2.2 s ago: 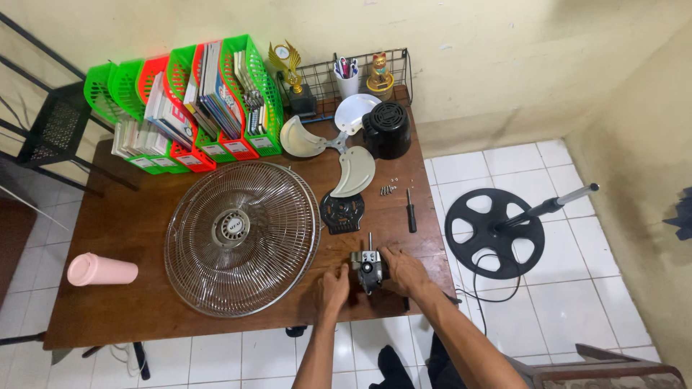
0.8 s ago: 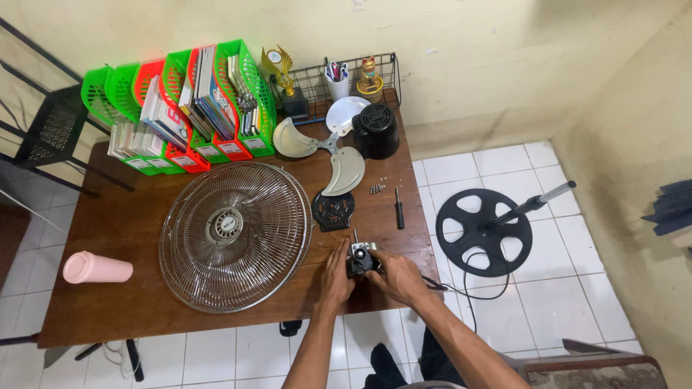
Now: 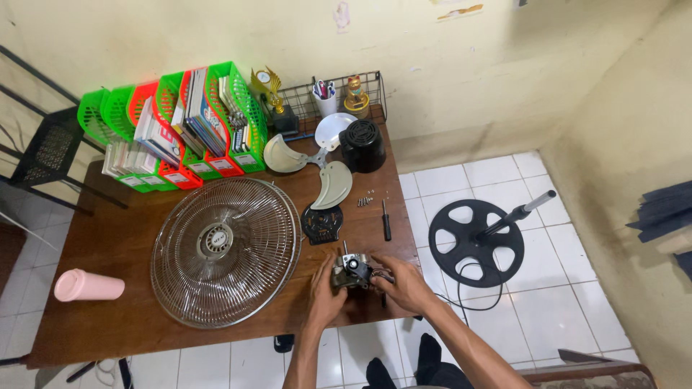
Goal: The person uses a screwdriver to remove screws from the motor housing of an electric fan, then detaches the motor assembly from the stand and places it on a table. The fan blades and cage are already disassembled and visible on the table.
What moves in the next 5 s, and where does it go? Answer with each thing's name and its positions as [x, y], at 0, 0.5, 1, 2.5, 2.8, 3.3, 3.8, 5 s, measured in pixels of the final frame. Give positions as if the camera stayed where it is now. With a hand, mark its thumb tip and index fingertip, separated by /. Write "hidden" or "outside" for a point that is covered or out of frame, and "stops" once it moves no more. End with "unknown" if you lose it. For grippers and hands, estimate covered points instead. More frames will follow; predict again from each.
black-handled screwdriver: [386, 223] [386, 223] [382, 221] [386, 239] [378, 266] [378, 276] [385, 264] [354, 251]
left hand: [344, 287]/[331, 251] [382, 257]/[369, 239] [387, 235]/[379, 233] [399, 264]/[396, 254] [392, 286]/[385, 281] [384, 300]/[380, 289] [358, 286]/[341, 264] [360, 281]/[347, 253]
right hand: [372, 278]/[373, 251] [410, 259]/[408, 240] [405, 263]/[405, 249] [401, 256]/[391, 247] [392, 282]/[383, 271] [388, 289]/[383, 281] [386, 268]/[383, 264] [351, 251]/[361, 249]

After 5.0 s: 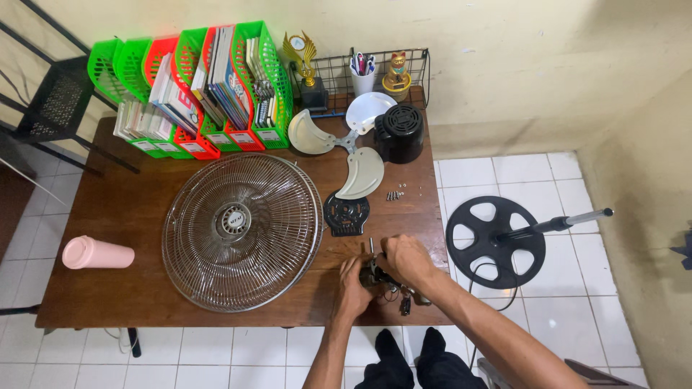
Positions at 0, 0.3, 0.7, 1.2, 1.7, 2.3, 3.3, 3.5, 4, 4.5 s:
right hand: [379, 255]/[389, 255] [377, 253]/[386, 253] [387, 253]/[399, 257] [376, 252]/[395, 255] [375, 248]/[398, 249] [367, 249]/[389, 247] [361, 248]/[381, 251] [375, 247]/[376, 247] [371, 264]/[377, 241] [376, 259]/[368, 250]

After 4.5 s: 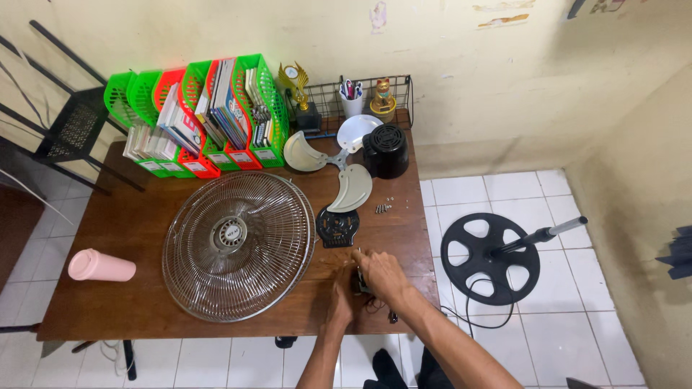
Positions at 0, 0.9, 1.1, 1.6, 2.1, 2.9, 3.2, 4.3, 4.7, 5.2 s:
left hand: [374, 291]/[360, 264] [353, 270]/[353, 265] stops
right hand: [365, 265]/[357, 256] [365, 265]/[357, 258] [354, 262]/[371, 248] [367, 261]/[362, 253] [363, 258]/[367, 259] [360, 252]/[367, 265] [368, 256]/[366, 255] [351, 261]/[375, 267] [369, 258]/[372, 261] [366, 255]/[372, 263]

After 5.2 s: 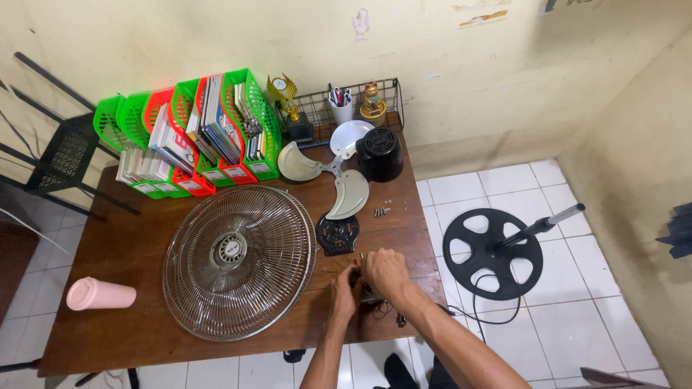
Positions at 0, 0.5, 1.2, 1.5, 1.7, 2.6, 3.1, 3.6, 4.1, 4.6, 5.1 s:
right hand: [367, 259]/[374, 267] [372, 263]/[372, 260] [365, 262]/[369, 262] [359, 261]/[373, 255] [362, 258]/[366, 260] [366, 263]/[369, 259] [354, 267]/[366, 257] [369, 263]/[371, 263] [366, 263]/[371, 262] [365, 265]/[366, 264] [364, 271]/[372, 263]

